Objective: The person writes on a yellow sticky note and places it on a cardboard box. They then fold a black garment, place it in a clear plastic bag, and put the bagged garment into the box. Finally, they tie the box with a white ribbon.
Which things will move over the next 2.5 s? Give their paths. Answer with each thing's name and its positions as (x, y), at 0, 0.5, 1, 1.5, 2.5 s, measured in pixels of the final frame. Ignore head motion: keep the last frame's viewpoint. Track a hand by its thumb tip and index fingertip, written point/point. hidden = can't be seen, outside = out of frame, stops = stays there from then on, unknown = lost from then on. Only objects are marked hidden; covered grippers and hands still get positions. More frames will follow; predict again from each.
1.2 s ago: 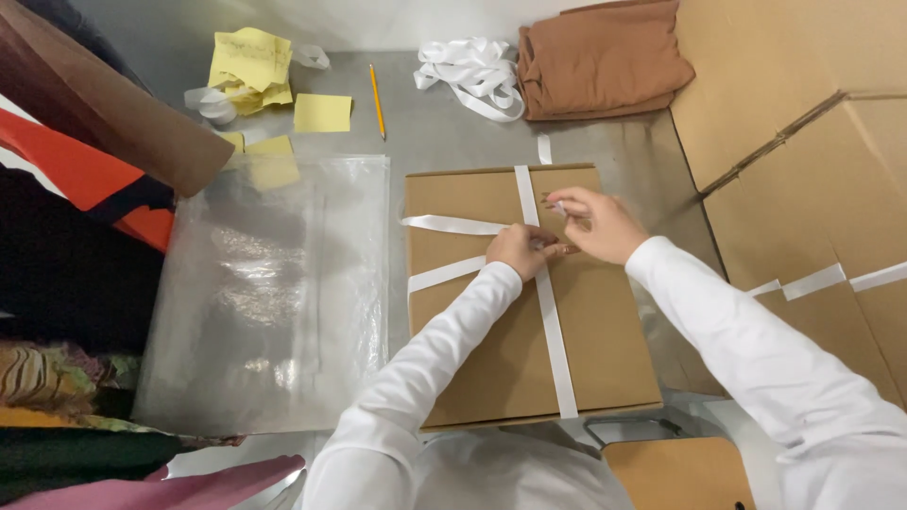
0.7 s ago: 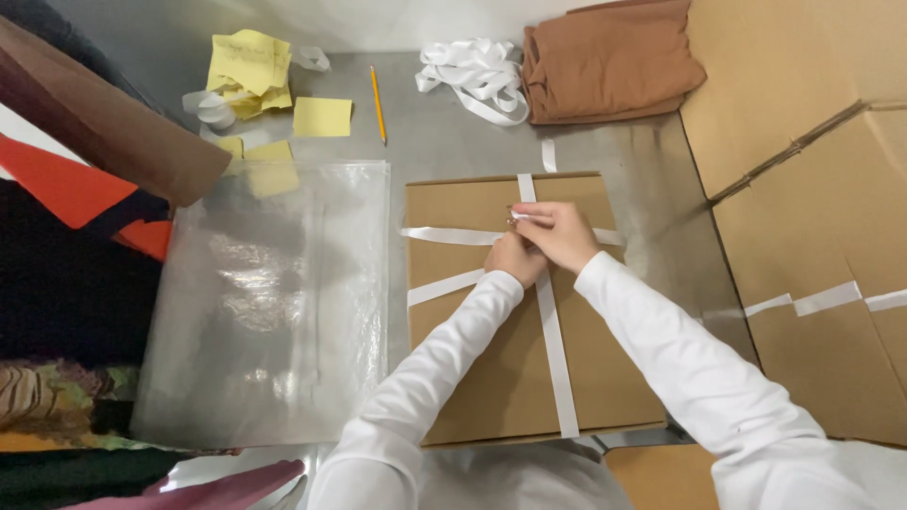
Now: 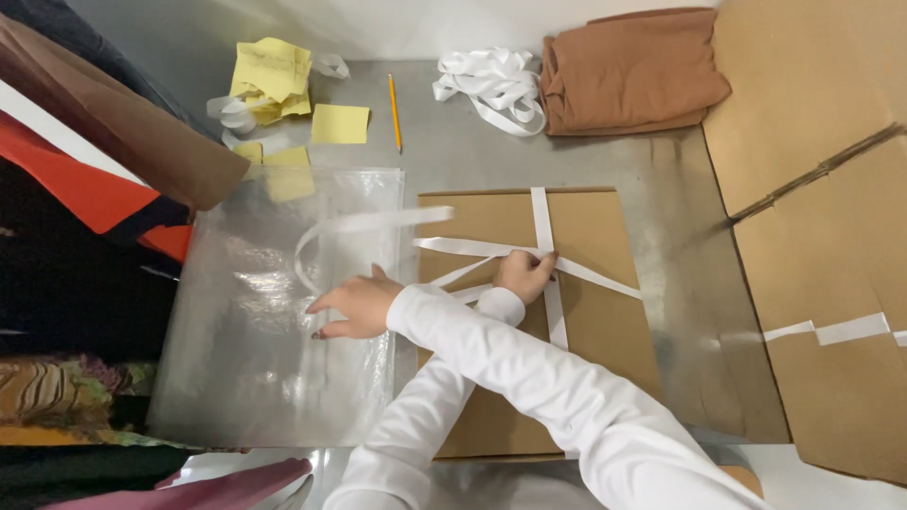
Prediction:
long white ribbon: (541, 256) (542, 258) (546, 265) (548, 274) (544, 281)
left hand: (555, 258)/(545, 281) (561, 271)/(552, 278) (557, 276)/(549, 280) (560, 283)/(558, 281) (521, 260)/(510, 282)
right hand: (326, 322)/(316, 303) (496, 246)/(508, 243) (645, 122)/(633, 117) (626, 220)/(617, 225) (574, 276)/(590, 283)

